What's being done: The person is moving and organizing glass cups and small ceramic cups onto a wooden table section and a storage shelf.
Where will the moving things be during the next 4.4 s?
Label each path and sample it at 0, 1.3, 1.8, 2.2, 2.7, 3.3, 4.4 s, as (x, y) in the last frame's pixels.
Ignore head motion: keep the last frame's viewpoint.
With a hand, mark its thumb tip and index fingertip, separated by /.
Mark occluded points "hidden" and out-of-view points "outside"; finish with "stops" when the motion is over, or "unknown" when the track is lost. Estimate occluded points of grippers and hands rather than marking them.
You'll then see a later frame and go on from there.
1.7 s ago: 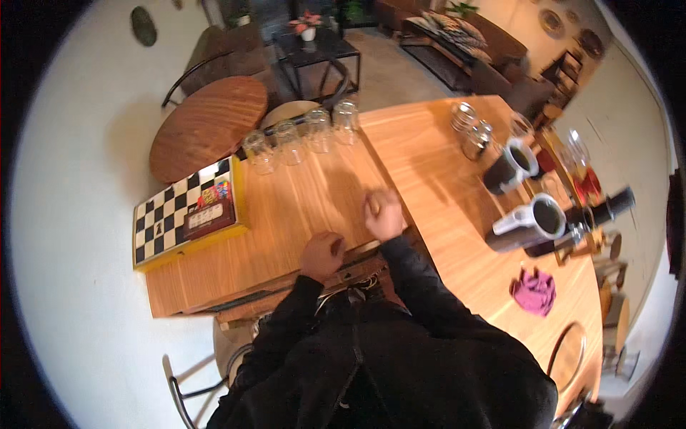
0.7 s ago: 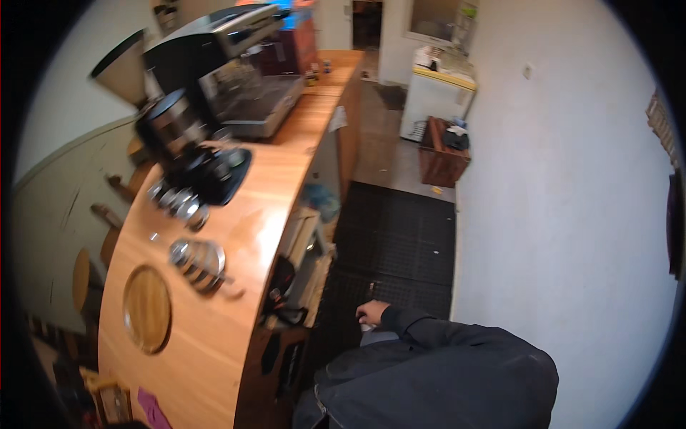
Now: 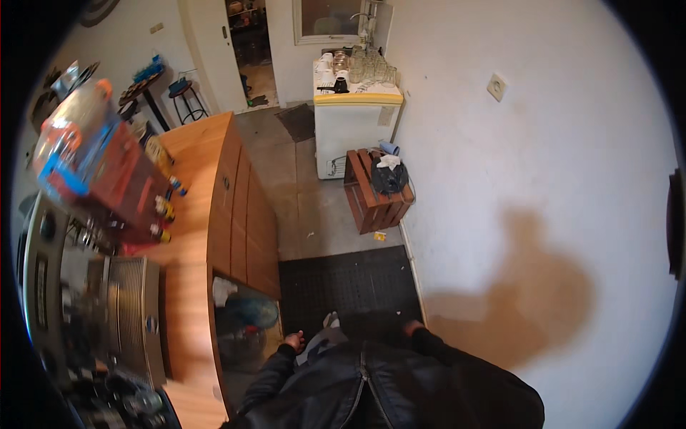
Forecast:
clear faceted glass: hidden (393, 83) (404, 98) (406, 166) (366, 319) outside hidden
clear faceted glass: hidden (372, 70) (377, 66) (403, 107) (425, 250) outside hidden
left hand: (301, 327)/(302, 332) (372, 75)/(375, 66) (377, 72)/(382, 64) (406, 92)/(416, 102) (432, 246)/(452, 255) outside unknown
right hand: (398, 331)/(399, 328) (386, 77)/(400, 73) (397, 86)/(412, 89) (402, 146)/(420, 161) (370, 302)/(368, 333) outside unknown

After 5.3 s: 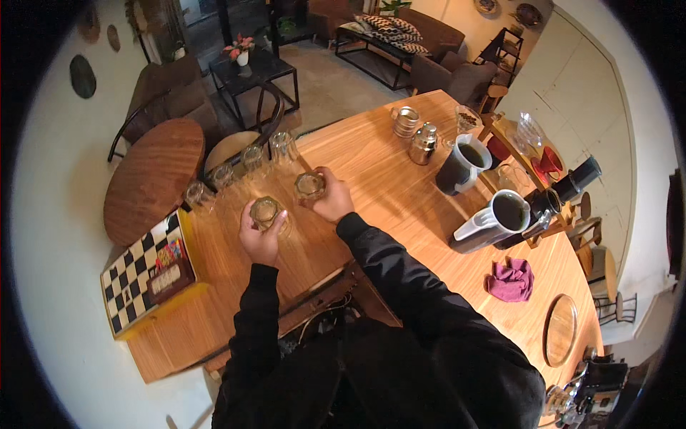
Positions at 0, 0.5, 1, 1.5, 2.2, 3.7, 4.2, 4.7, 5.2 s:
clear faceted glass: (310, 188) (300, 168) stops
clear faceted glass: (267, 216) (269, 190) stops
ribbed steel cup with handle: (405, 121) (405, 121) (401, 124) (361, 156) (389, 262) (408, 218) (399, 220) stops
large plastic pitcher of coffee: (492, 222) (492, 222) (492, 222) (492, 222) (492, 222) (492, 222) (489, 219) (490, 226) (490, 239)
dark glass coffee jug: (531, 218) (531, 218) (531, 218) (531, 218) (531, 218) (531, 218) (531, 218) (530, 217) (520, 198)
left hand: (283, 212)/(261, 199) (286, 187)/(260, 176) (288, 214)/(256, 202) (298, 239)/(283, 228) (388, 283)/(373, 240) (420, 235)/(421, 204) (465, 230)/(460, 216) (455, 241)/(452, 228) (451, 261)/(446, 249)
right hand: (302, 200)/(317, 172) (303, 170)/(320, 144) (398, 126)/(406, 115) (357, 163)/(361, 142) (384, 276)/(399, 239) (448, 277)/(457, 261) (469, 253)/(489, 240) (502, 238)/(534, 217) (493, 225)/(524, 203)

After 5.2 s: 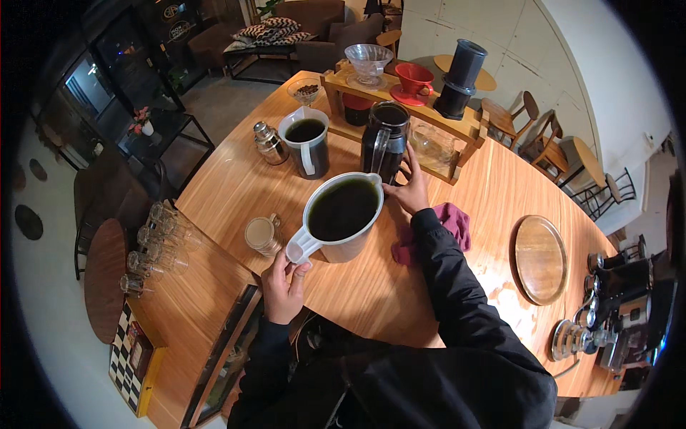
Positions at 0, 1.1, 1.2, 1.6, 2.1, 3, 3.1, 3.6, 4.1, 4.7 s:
ribbed steel cup with handle: (263, 235) (263, 235) (263, 235) (263, 235) (263, 235) (272, 227) (283, 222) stops
large plastic pitcher of coffee: (341, 217) (387, 194) (395, 191) (410, 177) (414, 168) stops
dark glass coffee jug: (384, 143) (349, 139) (349, 139) (349, 139) (349, 139) (349, 139) (349, 139) (349, 139) hidden hidden
purple cloth: (439, 231) (453, 310) (473, 301) (486, 318) (480, 321) (359, 252) (361, 259) (406, 272) stops
left hand: (306, 260)/(299, 248) (360, 244)/(354, 226) (369, 237)/(362, 219) (382, 203)/(375, 185) (396, 186)/(390, 171) (287, 237)/(265, 216) (295, 232)/(274, 211) (353, 307)/(338, 284) (465, 418)/(457, 411) outside/(517, 425)
right hand: (378, 186)/(409, 142) (443, 304)/(458, 280) (465, 290)/(486, 277) (482, 316)/(501, 302) (477, 316)/(490, 304) (353, 241)/(368, 223) (360, 246)/(364, 235) (432, 318)/(435, 305) (476, 428)/(484, 427) outside

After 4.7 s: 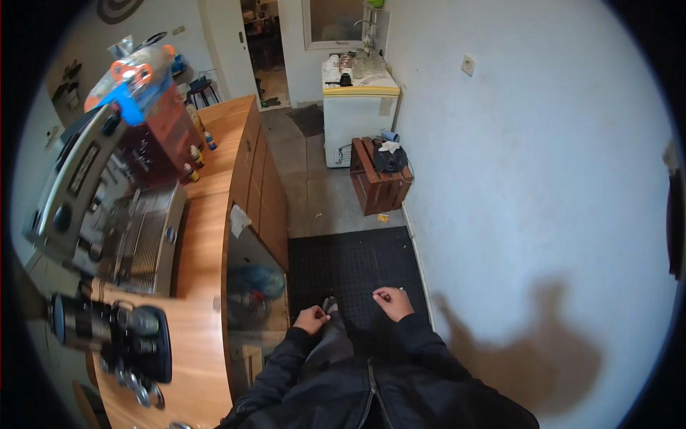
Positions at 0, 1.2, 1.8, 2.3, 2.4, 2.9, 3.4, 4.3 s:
clear faceted glass: hidden (357, 61) (360, 62) (377, 58) (380, 60) (392, 140) (394, 277) hidden
clear faceted glass: hidden (357, 53) (360, 61) (356, 39) (362, 40) (399, 127) (429, 247) hidden
left hand: (330, 318)/(323, 316) (341, 66)/(340, 65) (357, 70)/(362, 63) (352, 50)/(355, 42) (354, 46)/(361, 43) (413, 127)/(408, 141) (438, 251)/(429, 265) unknown
right hand: (378, 299)/(379, 295) (361, 83)/(372, 77) (356, 74)/(367, 72) (370, 72)/(386, 69) (373, 74)/(391, 72) (387, 151)/(400, 163) (382, 274)/(392, 305) unknown

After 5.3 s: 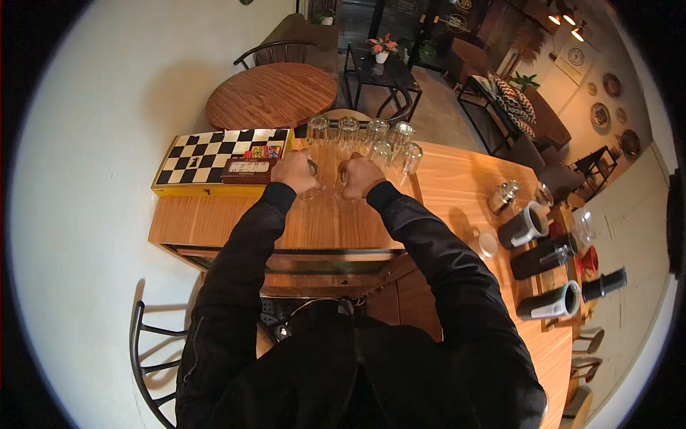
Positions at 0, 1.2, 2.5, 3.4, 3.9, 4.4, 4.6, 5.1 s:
clear faceted glass: (345, 178) (346, 151) hidden hidden hidden hidden hidden hidden
clear faceted glass: (309, 176) (317, 149) hidden hidden hidden hidden hidden hidden
left hand: (321, 188)/(309, 163) (323, 160)/(310, 138) (374, 349)/(379, 340) outside outside unknown
right hand: (346, 190)/(349, 175) (350, 155)/(347, 143) unknown

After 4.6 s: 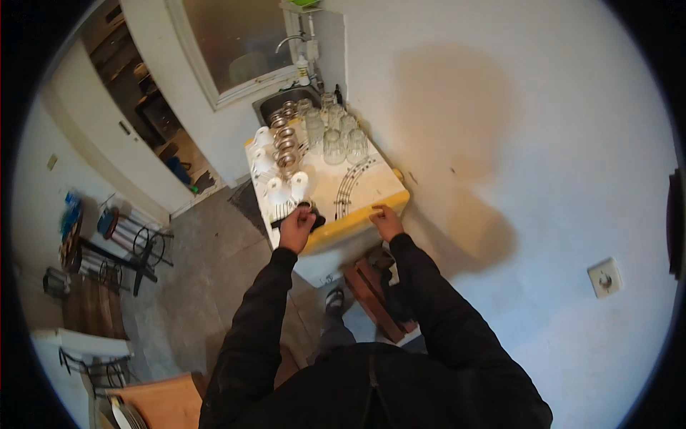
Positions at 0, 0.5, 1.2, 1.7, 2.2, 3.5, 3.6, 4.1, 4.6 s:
clear faceted glass: (357, 147) (358, 145) (459, 276) outside hidden hidden hidden hidden hidden
clear faceted glass: (333, 147) (334, 150) (435, 235) outside outside hidden hidden hidden hidden
left hand: (313, 218)/(310, 212) (341, 160)/(326, 148) (424, 252)/(434, 226) outside outside unknown
right hand: (370, 219)/(374, 209) (349, 158)/(366, 142) (436, 280)/(463, 277) outside unknown

